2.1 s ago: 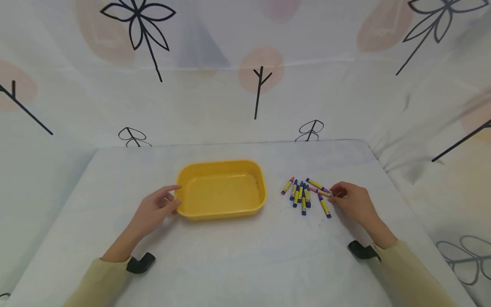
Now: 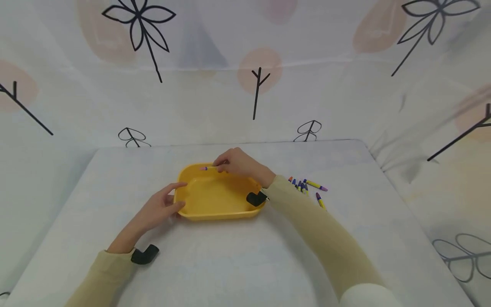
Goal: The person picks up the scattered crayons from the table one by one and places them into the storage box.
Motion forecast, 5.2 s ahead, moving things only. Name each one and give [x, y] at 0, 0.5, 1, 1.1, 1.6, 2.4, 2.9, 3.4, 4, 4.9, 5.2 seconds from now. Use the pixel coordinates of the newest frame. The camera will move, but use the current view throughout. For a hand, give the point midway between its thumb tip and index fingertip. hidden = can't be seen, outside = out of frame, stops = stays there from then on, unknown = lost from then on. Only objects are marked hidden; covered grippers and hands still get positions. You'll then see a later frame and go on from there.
pink crayon: [213, 169] [208, 180] [210, 189] stops
light purple crayon: [315, 185] [315, 185] [315, 185] [315, 185] [314, 184] [313, 183] [316, 180] [292, 162] [232, 158] [219, 183] [224, 191]
right hand: [222, 169] [219, 180] [219, 184] [219, 183] [250, 158] [319, 184] [323, 181] [298, 165] [237, 158] [223, 182] [224, 182]

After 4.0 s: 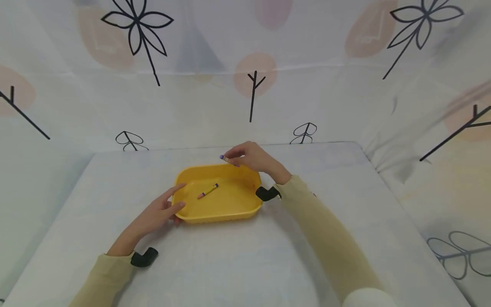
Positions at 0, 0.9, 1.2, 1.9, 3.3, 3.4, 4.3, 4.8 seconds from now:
light purple crayon: [229, 159] [216, 185] [221, 193] stops
dark purple crayon: [319, 205] [319, 205] [319, 205] hidden [319, 204] [320, 202] [279, 167] [235, 159]
right hand: [234, 160] [221, 184] [221, 184] [255, 158] [326, 206] [327, 204] [284, 167] [240, 159]

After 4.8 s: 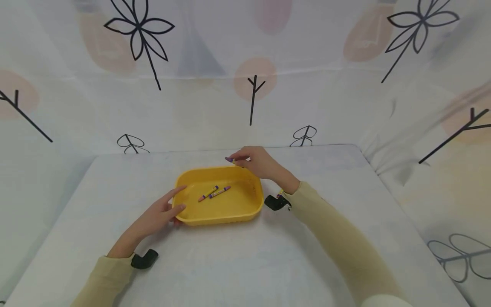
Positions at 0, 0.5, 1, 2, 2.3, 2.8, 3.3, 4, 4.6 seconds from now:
dark purple crayon: [235, 161] [216, 167] [217, 190] [222, 195] stops
dark blue crayon: [301, 195] [301, 195] [301, 195] [301, 195] [301, 195] [301, 195] [302, 196] [301, 186] [257, 168]
right hand: [240, 162] [219, 167] [223, 190] [225, 179] [246, 161] [293, 178] [309, 200] [309, 189] [265, 170]

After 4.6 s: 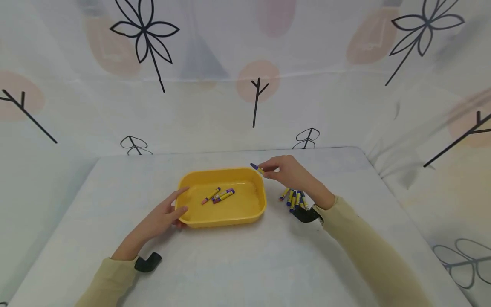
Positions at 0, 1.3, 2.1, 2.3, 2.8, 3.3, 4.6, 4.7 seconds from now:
dark blue crayon: [260, 170] [217, 185] [222, 191] stops
gray crayon: [306, 203] [306, 203] [306, 203] [306, 203] [306, 203] [306, 201] [303, 189] [298, 184]
right hand: [269, 172] [225, 186] [227, 180] [235, 170] [285, 168] [310, 200] [312, 191] [307, 188]

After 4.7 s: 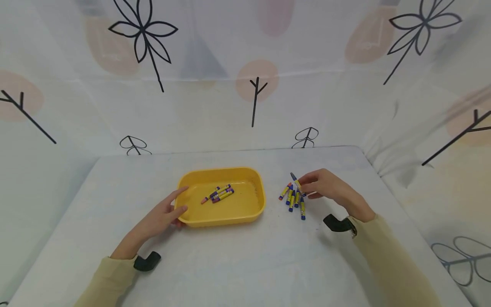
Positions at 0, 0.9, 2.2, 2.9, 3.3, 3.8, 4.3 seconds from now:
gray crayon: [297, 183] [237, 161] [222, 189] stops
right hand: [306, 187] [245, 163] [228, 185] [239, 170] [286, 171] [307, 208] [315, 207]

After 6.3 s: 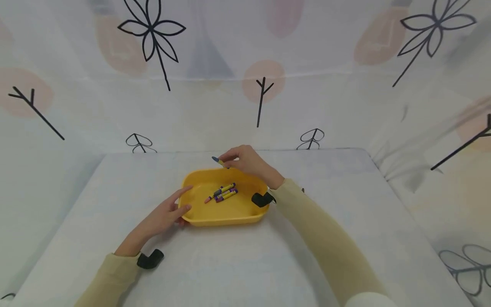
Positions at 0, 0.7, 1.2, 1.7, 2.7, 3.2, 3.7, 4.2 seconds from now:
blue crayon: [221, 162] [223, 184] stops
dark green crayon: [302, 198] [302, 198] [302, 198] [302, 198] [302, 199] [304, 199] [307, 193] [307, 190]
right hand: [228, 163] [230, 184] [228, 181] [257, 160] [312, 205] [313, 204] [318, 201] [318, 189]

